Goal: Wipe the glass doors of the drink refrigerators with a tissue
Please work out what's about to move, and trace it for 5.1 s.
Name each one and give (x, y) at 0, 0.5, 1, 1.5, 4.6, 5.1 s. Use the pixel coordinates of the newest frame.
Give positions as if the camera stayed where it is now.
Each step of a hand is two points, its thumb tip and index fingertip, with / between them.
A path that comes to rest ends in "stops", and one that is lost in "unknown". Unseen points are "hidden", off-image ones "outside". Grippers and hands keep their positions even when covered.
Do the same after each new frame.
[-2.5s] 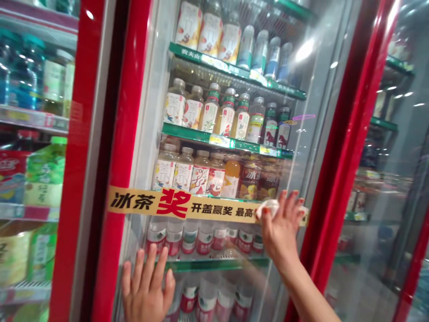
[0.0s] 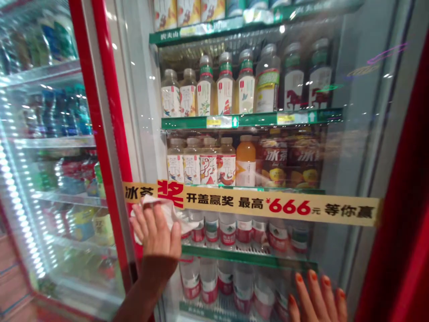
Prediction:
white tissue: (162, 217) (172, 227) (206, 207) (249, 217) (168, 246) (208, 306)
left hand: (179, 230)/(162, 211) (193, 241)/(170, 223) (225, 220)/(202, 196) (261, 235)/(257, 205) (188, 247)/(163, 228) (217, 308)/(215, 290)
right hand: (294, 293)/(298, 282) (285, 297)/(302, 285) (290, 295)/(301, 286) (300, 298)/(325, 291) unknown

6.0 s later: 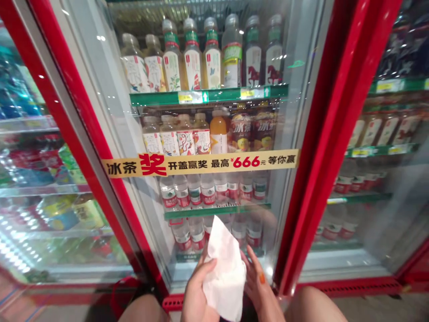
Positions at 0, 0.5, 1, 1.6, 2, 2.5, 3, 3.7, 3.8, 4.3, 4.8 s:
white tissue: (225, 269) (208, 300) (205, 313) outside (220, 315) (212, 295) (317, 174) (249, 173) (259, 158) (267, 136) (273, 150)
right hand: (253, 273)/(243, 252) outside/(224, 303) (238, 286)/(217, 303) (237, 317)/(224, 301) (227, 292)/(226, 291) unknown

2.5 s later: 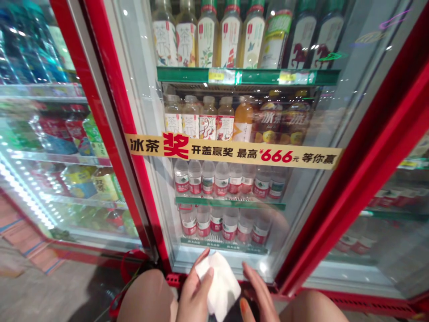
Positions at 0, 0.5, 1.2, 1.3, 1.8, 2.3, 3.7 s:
white tissue: (220, 284) (373, 178) (277, 168) (293, 153) (309, 128) (311, 146) (266, 194)
left hand: (211, 269)/(207, 252) (188, 190)/(179, 167) (194, 161)/(186, 137) (195, 162)/(186, 138) (194, 162)/(184, 137) (193, 163)/(184, 139) (195, 164)/(185, 142)

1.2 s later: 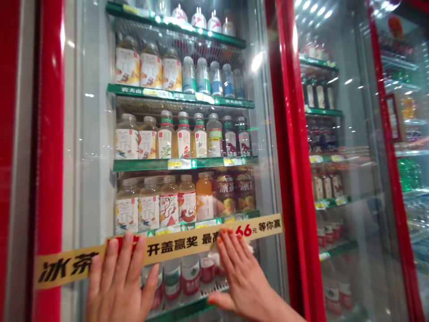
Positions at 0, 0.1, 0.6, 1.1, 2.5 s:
white tissue: (245, 247) (253, 228) (257, 206) (263, 218) (244, 284)
right hand: (212, 283)/(221, 233) (232, 244)/(250, 211) (240, 217)/(257, 192) (245, 228)/(267, 206) (215, 308)/(227, 271)

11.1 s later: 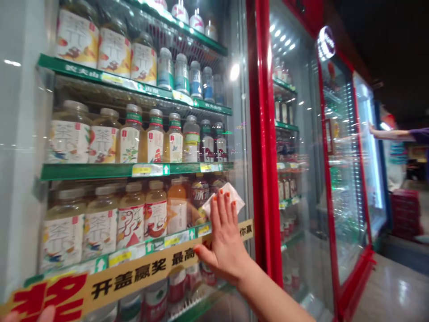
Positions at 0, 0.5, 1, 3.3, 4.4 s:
white tissue: (224, 200) (230, 208) (208, 219) (231, 204) outside
right hand: (191, 245)/(213, 199) (202, 247)/(225, 200) (184, 265)/(192, 215) (211, 224)/(224, 198) outside

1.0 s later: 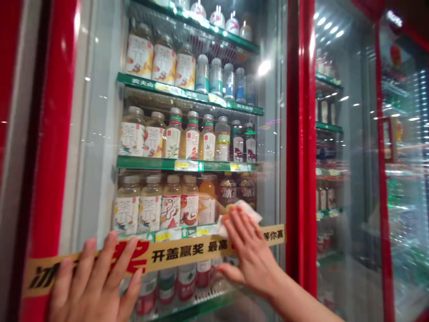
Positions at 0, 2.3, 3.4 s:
white tissue: (241, 217) (264, 206) (108, 128)
right hand: (217, 256)/(227, 211) (242, 223)/(257, 200) (77, 184)/(72, 145)

